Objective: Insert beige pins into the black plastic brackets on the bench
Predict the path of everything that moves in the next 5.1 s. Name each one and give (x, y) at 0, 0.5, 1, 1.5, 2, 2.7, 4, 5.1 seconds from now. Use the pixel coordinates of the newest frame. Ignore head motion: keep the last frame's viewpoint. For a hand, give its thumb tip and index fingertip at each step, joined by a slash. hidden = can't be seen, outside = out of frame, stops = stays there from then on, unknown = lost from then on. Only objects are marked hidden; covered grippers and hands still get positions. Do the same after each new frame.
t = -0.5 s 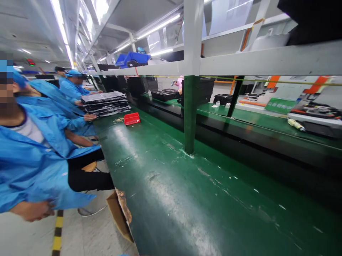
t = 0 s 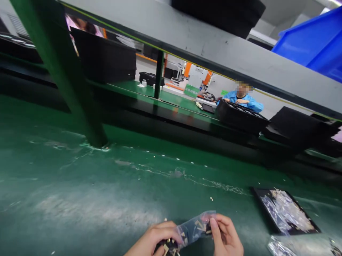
small clear zip bag: (196, 228) (198, 236) (194, 222) (177, 233) (175, 239) (170, 237) (181, 230) (199, 223)
bunch of black and beige brackets: (204, 225) (207, 235) (201, 225) (179, 241) (177, 251) (171, 241) outside outside
left hand: (168, 249)/(183, 253) (179, 249)/(179, 254) (171, 236)/(173, 240) (179, 248)/(185, 235) outside/(186, 252) (180, 248)/(177, 245) (176, 244)/(173, 248) (172, 229)/(175, 235)
right hand: (210, 220)/(212, 219) (213, 225)/(216, 223) (209, 217)/(210, 215) (191, 225)/(190, 228) (191, 227)/(190, 233) (188, 233)/(186, 239) (199, 231)/outside (217, 235)/outside

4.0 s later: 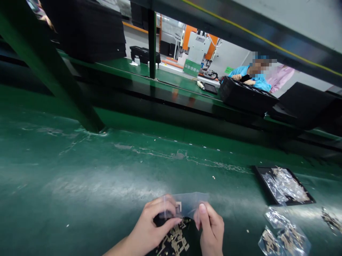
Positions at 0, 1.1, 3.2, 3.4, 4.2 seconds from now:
small clear zip bag: (185, 206) (202, 199) hidden hidden hidden
bunch of black and beige brackets: (173, 235) (172, 238) hidden hidden (161, 241)
left hand: (180, 217)/(178, 221) (176, 205)/(179, 210) unknown
right hand: (202, 206)/(200, 227) (220, 210)/(216, 230) unknown

